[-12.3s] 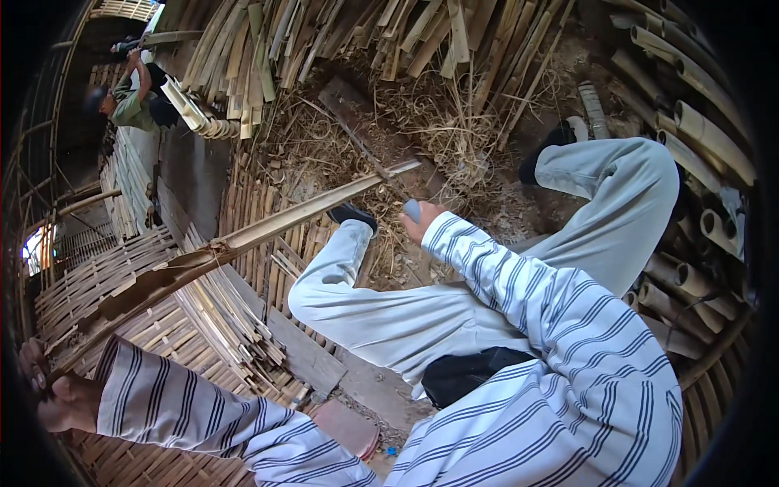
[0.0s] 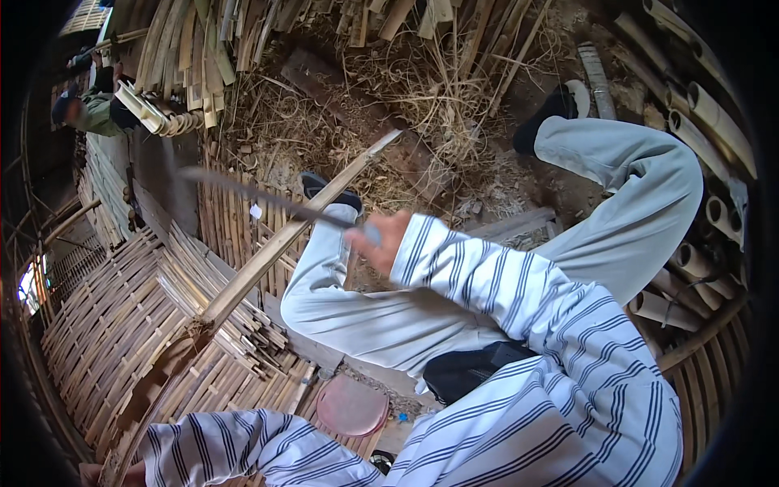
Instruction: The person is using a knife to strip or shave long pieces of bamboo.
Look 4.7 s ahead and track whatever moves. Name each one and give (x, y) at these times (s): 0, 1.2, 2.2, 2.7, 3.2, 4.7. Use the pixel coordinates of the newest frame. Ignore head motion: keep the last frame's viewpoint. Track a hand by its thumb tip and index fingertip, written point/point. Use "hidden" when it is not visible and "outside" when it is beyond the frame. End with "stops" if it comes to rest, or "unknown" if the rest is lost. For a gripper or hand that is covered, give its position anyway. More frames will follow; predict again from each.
long split bamboo strip: hidden hidden (225, 321) (149, 385) (110, 227) (61, 213)
long knife with pale handle: (286, 205) (418, 181) (405, 120) outside outside outside
right hand: (355, 232)/(383, 235) (404, 186)/(417, 197) (415, 168)/(438, 164) (465, 145)/(492, 148) (483, 35)/(515, 45) outside/(400, 9)

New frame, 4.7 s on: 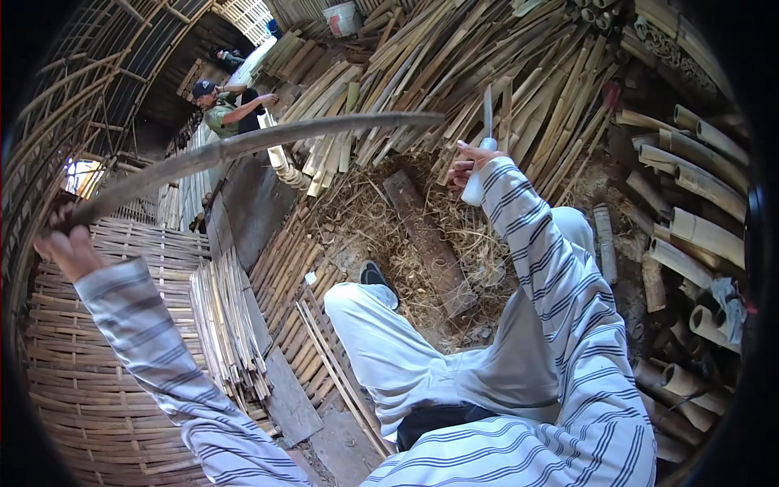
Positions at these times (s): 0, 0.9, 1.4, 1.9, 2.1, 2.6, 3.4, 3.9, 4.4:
long split bamboo strip: (237, 144) (473, 134) (506, 119) (455, 112) (438, 41) (415, 60) (444, 109) (439, 130) (446, 145)
long knife with pale handle: (488, 131) (533, 127) (544, 125) (502, 124) (498, 120) (492, 125) (489, 131) (474, 138) (473, 142)
left hand: (81, 226)/(56, 217) (318, 256)/(310, 241) (356, 232)/(365, 238) (436, 73)/(409, 53) (458, 89)/(444, 57) (438, 86)/(432, 78) (414, 121)/(425, 126) (395, 134)/(406, 137) (402, 164)/(404, 161)
right hand: (459, 143)/(463, 159) (514, 105)/(504, 113) (496, 110)/(513, 127) (446, 137)/(468, 138) (443, 143)/(460, 141) (443, 156)/(455, 155) (439, 151)/(458, 152) (436, 156)/(439, 158) (429, 146)/(429, 156)

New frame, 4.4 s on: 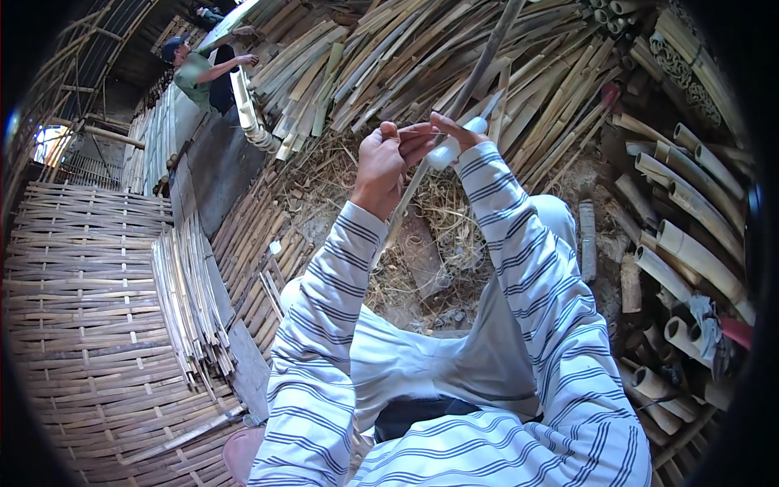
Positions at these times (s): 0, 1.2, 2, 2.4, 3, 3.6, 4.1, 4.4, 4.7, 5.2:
long split bamboo strip: (450, 119) (490, 110) (331, 92) (234, 161) (221, 199) (242, 202) (257, 208) (262, 204) (261, 205) (259, 215)
long knife with pale handle: (480, 121) (521, 97) (423, 108) (401, 130) (373, 239) (315, 225) (313, 225) (388, 233) (314, 216) (362, 235)
left hand: (399, 134)/(402, 131) (403, 220)/(403, 213) (312, 28)/(309, 10) (156, 113)/(168, 120) (142, 168)/(157, 193) (151, 174)/(159, 200) (160, 185)/(168, 216) (162, 182)/(168, 213) (168, 176)/(174, 211) (163, 189)/(167, 226)
right hand: (430, 118)/(426, 128) (464, 116)/(482, 116) (395, 172)/(406, 148) (418, 182)/(431, 172) (403, 281)/(410, 280) (361, 279)/(372, 273) (359, 280)/(373, 274) (407, 271)/(415, 279) (356, 277)/(370, 271) (383, 290)/(394, 285)

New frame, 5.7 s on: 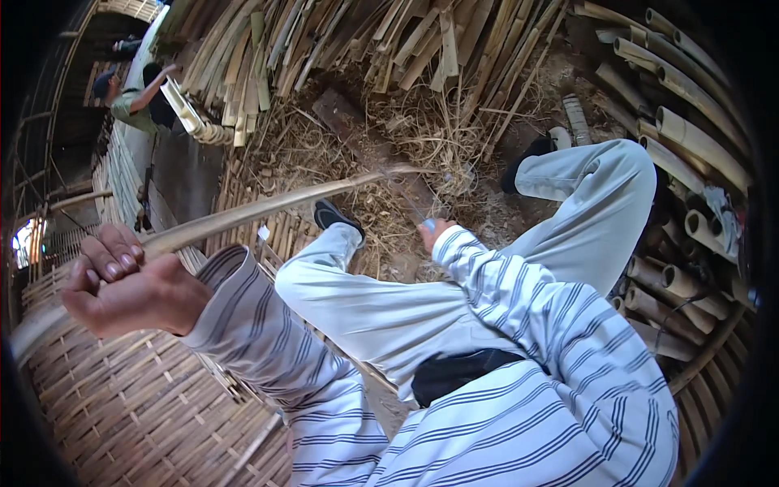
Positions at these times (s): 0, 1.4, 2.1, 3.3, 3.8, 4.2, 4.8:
long split bamboo strip: (189, 233) (186, 237) (186, 243) (211, 257) (217, 251) stops
long knife with pale handle: (431, 209) (425, 212) (353, 202) (337, 206) (345, 194) (366, 195) (377, 188)
left hand: (73, 270)/(97, 304) (78, 269)/(93, 289) (81, 281)/(94, 297) (100, 341)/(109, 346) (98, 332)/(109, 340) (94, 318)/(109, 328) (96, 327)/(109, 331)
right hand: (408, 229)/(426, 230) (407, 223)/(422, 221) (386, 233)/(397, 225) (363, 227)/(378, 228) (371, 226)/(388, 224) (386, 220)/(403, 218) (392, 216)/(409, 217)

